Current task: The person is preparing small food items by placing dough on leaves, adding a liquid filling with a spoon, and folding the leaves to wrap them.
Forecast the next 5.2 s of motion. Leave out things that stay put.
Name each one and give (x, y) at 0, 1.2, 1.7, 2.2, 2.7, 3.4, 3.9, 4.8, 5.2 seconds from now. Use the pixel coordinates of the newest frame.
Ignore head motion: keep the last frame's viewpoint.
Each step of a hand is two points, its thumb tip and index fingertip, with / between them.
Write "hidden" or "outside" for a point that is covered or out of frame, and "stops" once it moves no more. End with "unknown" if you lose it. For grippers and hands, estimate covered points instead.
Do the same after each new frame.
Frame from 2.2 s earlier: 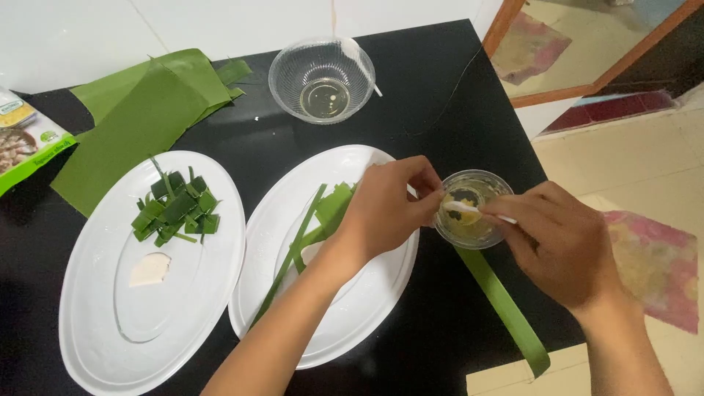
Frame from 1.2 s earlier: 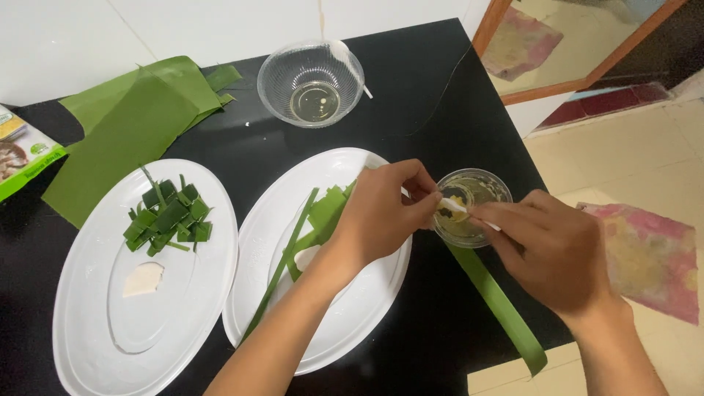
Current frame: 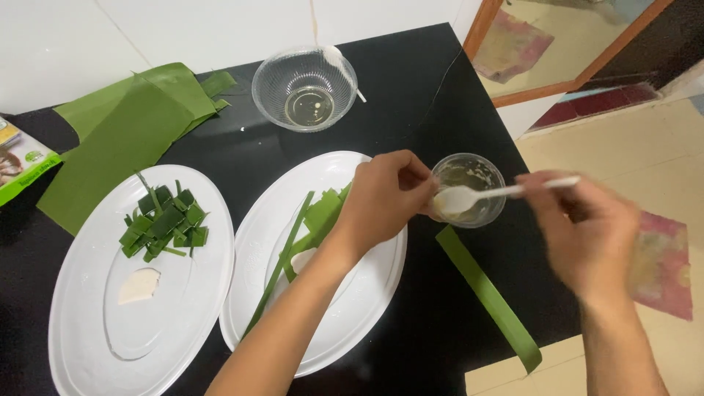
white plastic spoon: (497, 192) (213, 282) (291, 214) (271, 231) stops
small banana leaf wrapper: (298, 249) (298, 249) (298, 249) (291, 273) (289, 271) (289, 271) (293, 269) (301, 269) (295, 269)
left hand: (436, 180)/(432, 192) (280, 288)/(296, 273) (281, 280)/(282, 262) (293, 284)/(292, 259) (294, 285)/(292, 259) (293, 284)/(291, 260) (290, 284)/(284, 249) (284, 255)/(284, 250) (273, 256)/(278, 256)
right hand: (526, 188)/(522, 182) (293, 213)/(302, 239) (345, 185)/(354, 173) (301, 268)/(304, 263) (303, 276)/(304, 273) (305, 275)/(304, 269) (315, 264)/(311, 241) (316, 252)/(303, 233) (314, 253)/(300, 238)

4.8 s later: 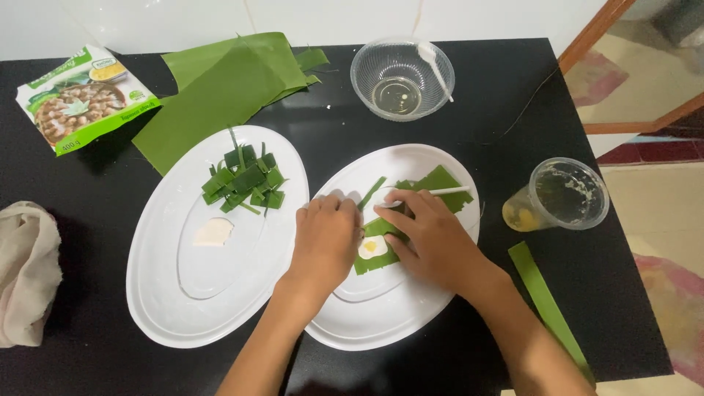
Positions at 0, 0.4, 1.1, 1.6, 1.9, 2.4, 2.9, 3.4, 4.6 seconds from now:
small banana leaf wrapper: (374, 247) (370, 246) (365, 248) (367, 251) (372, 250) (387, 226) (368, 189) (375, 185) (377, 202)
flat white dough piece: (372, 246) (368, 245) (365, 245) (365, 251) (371, 248) (384, 222) (370, 189) (375, 187) (380, 198)
left hand: (354, 231)/(354, 227) (347, 230)/(350, 231) (345, 238)/(350, 236) (338, 252)/(340, 235) (340, 244)/(347, 243) (372, 203)/(385, 222) (338, 191)/(369, 201) (353, 192)/(378, 174) (357, 198)/(381, 190)
right hand: (388, 235)/(377, 215) (387, 235)/(374, 219) (374, 253)/(369, 235) (379, 260)/(378, 218) (382, 235)/(383, 234) (391, 203)/(390, 200) (364, 211)/(371, 161) (369, 206)/(380, 157) (394, 197)/(375, 189)

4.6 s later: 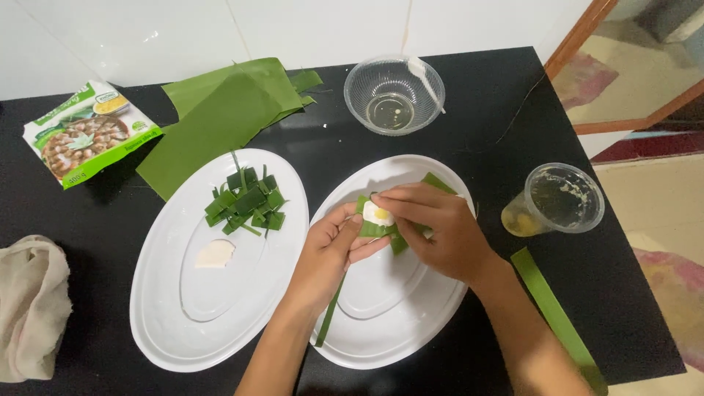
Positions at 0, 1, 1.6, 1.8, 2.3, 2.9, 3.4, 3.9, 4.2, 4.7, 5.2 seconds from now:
small banana leaf wrapper: (376, 218) (373, 227) (375, 234) (375, 236) (372, 237) (376, 240) (370, 213) (373, 219) stops
flat white dough piece: (378, 213) (373, 228) (377, 233) (378, 235) (375, 236) (378, 236) (371, 211) (373, 216) hidden hidden hidden
left hand: (356, 215)/(380, 206) (358, 213)/(371, 214) (366, 224)/(369, 225) (366, 226)/(370, 227) (368, 226)/(371, 223) (368, 232)/(368, 223) (369, 218)/(367, 212) (375, 225)/(377, 220) (373, 223)/(376, 221) (362, 215)/(373, 218) (360, 214)/(373, 220)
right hand: (392, 212)/(374, 206) (379, 222)/(380, 212) (380, 223)/(380, 216) (379, 224)/(379, 218) (380, 224)/(376, 219) (375, 227)/(371, 216) (378, 233)/(378, 209) (383, 211)/(375, 204) (382, 224)/(368, 221) (379, 229)/(364, 224) (380, 220)/(378, 213)

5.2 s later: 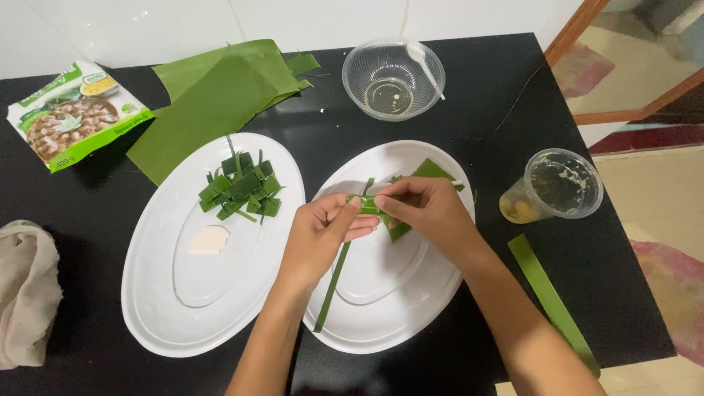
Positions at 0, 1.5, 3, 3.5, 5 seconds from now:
small banana leaf wrapper: (366, 206) (342, 197) (354, 191) (357, 193) (360, 194)
thin banana leaf strip: (342, 257) (342, 257) (380, 151) (350, 177) (383, 264)
left hand: (358, 199)/(371, 205) (328, 190)/(333, 179) (354, 203)/(352, 184) (358, 200)/(354, 194) (368, 210)/(369, 199)
right hand: (378, 205)/(376, 198) (365, 200)/(361, 197) (392, 173)/(385, 170) (367, 205)/(369, 206) (381, 205)/(374, 197)

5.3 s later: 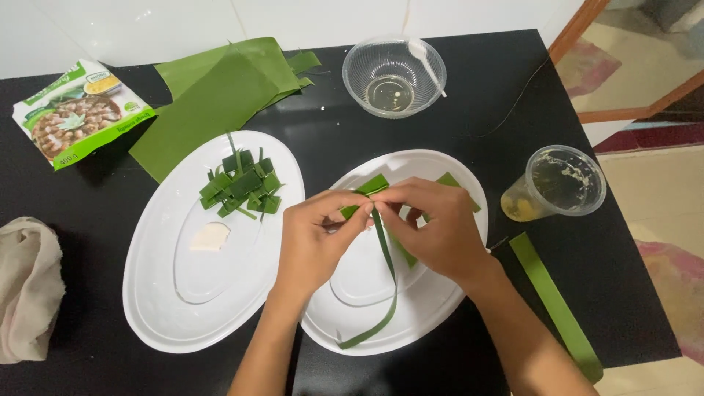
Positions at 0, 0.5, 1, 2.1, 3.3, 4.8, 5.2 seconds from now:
small banana leaf wrapper: (365, 192) (366, 192) (275, 163) (130, 159) (374, 223) (373, 214) (345, 188)
thin banana leaf strip: (389, 262) (394, 265) (338, 198) (159, 193) (382, 229) (370, 228) (351, 204)
left hand: (373, 210)/(375, 204) (373, 208)/(377, 208) (268, 173)/(272, 172) (128, 179)/(139, 173) (370, 224)/(370, 206) (375, 216)/(373, 215) (346, 189)/(346, 187)
right hand: (377, 208)/(370, 200) (379, 205)/(376, 203) (404, 205)/(400, 211) (444, 147)/(447, 141) (382, 192)/(386, 186) (386, 190)/(384, 185) (372, 220)/(358, 214)

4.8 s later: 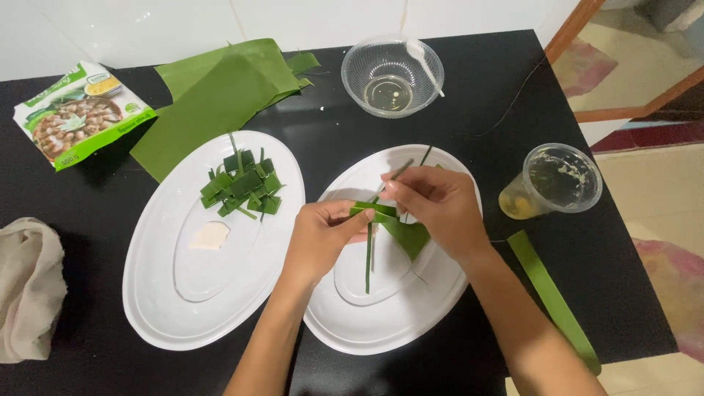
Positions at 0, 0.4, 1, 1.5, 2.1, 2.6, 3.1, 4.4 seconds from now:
small banana leaf wrapper: (373, 212) (346, 187) (366, 204) (375, 228) (360, 220) (367, 218) (369, 226) (373, 239)
thin banana leaf strip: (371, 225) (352, 202) (365, 225) (369, 236) (364, 226) (378, 205) (360, 227) (364, 226)
left hand: (375, 214)/(373, 214) (346, 188)/(347, 186) (357, 203)/(363, 202) (372, 229)/(370, 229) (366, 222)/(365, 223) (372, 221)/(367, 222) (355, 243)/(352, 237) (362, 229)/(367, 223)
right hand: (386, 188)/(384, 183) (372, 217)/(358, 212) (384, 210)/(373, 196) (381, 215)/(372, 201) (372, 232)/(367, 217) (370, 215)/(374, 215) (370, 219)/(380, 224) (375, 230)/(371, 222)

